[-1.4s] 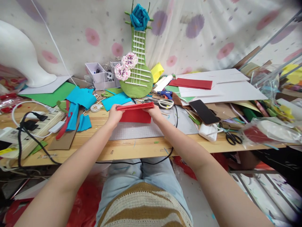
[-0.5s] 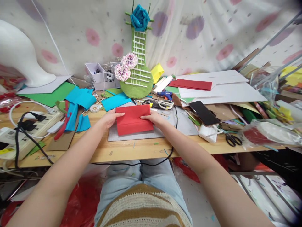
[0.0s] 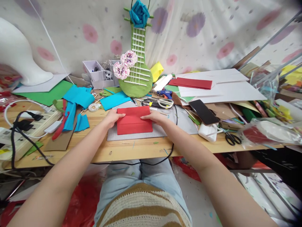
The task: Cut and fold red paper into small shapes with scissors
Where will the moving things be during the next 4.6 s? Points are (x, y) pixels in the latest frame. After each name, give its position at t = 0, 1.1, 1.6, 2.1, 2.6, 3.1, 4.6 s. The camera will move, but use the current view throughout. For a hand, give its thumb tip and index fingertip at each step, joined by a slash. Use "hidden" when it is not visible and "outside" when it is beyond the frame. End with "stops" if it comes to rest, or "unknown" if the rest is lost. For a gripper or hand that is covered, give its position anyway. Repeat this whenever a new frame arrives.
left hand: (128, 115)/(126, 113) (131, 114)/(130, 109) (128, 114)/(131, 113) (125, 114)/(130, 116) (125, 115)/(129, 118) (122, 116)/(128, 117) (123, 118)/(129, 118)
right hand: (140, 118)/(141, 114) (142, 114)/(143, 112) (145, 113)/(143, 114) (147, 113)/(144, 116) (147, 114)/(144, 117) (150, 116)/(144, 116) (152, 114)/(144, 115)

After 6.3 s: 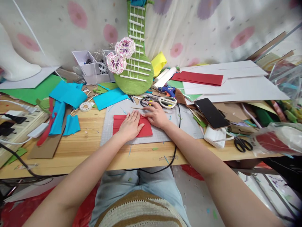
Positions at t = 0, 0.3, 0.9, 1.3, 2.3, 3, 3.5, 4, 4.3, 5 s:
left hand: (143, 124)/(140, 113) (144, 124)/(141, 114) (145, 127)/(141, 115) (146, 128)/(143, 115) (147, 128)/(142, 115) (113, 104)/(116, 100) (139, 129)/(140, 117) (136, 131)/(136, 117) (137, 132)/(137, 117) (119, 130)/(114, 114)
right hand: (147, 116)/(142, 117) (147, 116)/(142, 117) (149, 114)/(144, 114) (149, 121)/(143, 117) (148, 119)/(145, 119) (143, 122)/(145, 120) (144, 122)/(145, 121) (145, 123)/(145, 120) (138, 122)/(135, 113) (138, 130)/(138, 115)

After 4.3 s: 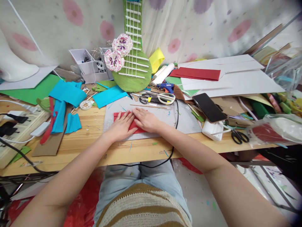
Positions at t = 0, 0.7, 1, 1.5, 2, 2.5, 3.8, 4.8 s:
folded red paper sheet: (133, 122) (129, 123) (131, 124) (131, 123) (131, 119) (129, 118) (127, 117) (127, 118)
left hand: (137, 128)/(136, 114) (119, 127)/(114, 111) (120, 109)/(119, 105) (127, 116)/(125, 113) (127, 110)/(126, 106) (127, 99)/(126, 98) (120, 94)/(122, 94) (136, 114)/(135, 106)
right hand: (138, 118)/(135, 110) (137, 126)/(137, 112) (137, 126)/(138, 112) (137, 126)/(137, 111) (141, 111)/(140, 110) (141, 113)/(141, 112) (136, 118)/(139, 114) (137, 117)/(141, 114)

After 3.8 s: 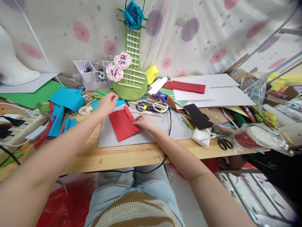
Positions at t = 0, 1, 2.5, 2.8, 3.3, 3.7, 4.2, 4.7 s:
left hand: (119, 102)/(121, 102) (133, 120)/(132, 114) (132, 117)/(129, 117) (125, 113)/(124, 113) (121, 112)/(121, 110) (125, 112)/(125, 112) (117, 102)/(116, 100) (128, 122)/(126, 115)
right hand: (133, 124)/(136, 121) (134, 124)/(137, 121) (134, 118)/(136, 118) (136, 117)/(137, 117) (136, 120)/(138, 121) (136, 119)/(137, 118) (130, 125)/(135, 125) (129, 126)/(135, 129)

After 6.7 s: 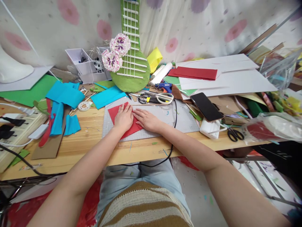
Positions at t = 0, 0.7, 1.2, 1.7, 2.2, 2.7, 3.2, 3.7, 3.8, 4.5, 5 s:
left hand: (132, 113)/(131, 107) (135, 114)/(132, 107) (135, 115)/(131, 106) (136, 118)/(129, 105) (132, 108)/(129, 103) (136, 111)/(128, 101) (140, 114)/(137, 105) (137, 110)/(130, 101) (136, 110)/(130, 102) unknown
right hand: (136, 123)/(133, 115) (150, 105)/(150, 104) (137, 119)/(131, 110) (139, 121)/(133, 114) (139, 122)/(133, 114) (146, 130)/(136, 126) (146, 132)/(137, 129) (145, 130)/(138, 128) (141, 121)/(137, 122) (149, 136)/(143, 133) (165, 99)/(163, 95)

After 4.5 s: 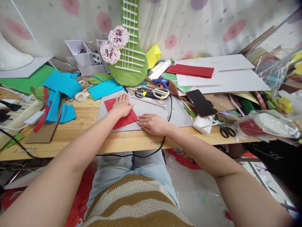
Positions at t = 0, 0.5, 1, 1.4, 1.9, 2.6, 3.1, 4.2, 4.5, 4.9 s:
folded red paper sheet: (120, 113) (122, 113) (122, 113) (122, 114) (122, 113) (121, 100) (109, 90) (113, 95) (114, 96) (115, 97)
white-handled scissors: (157, 93) (157, 91) (155, 88) (147, 100) (141, 102) (147, 97) (147, 107) (149, 101) stops
right hand: (142, 127)/(136, 125) (161, 93)/(159, 90) (160, 96)/(161, 91) (141, 98)/(143, 104) (136, 99)/(138, 103) (146, 92)/(142, 101) (150, 103)/(144, 119) unknown

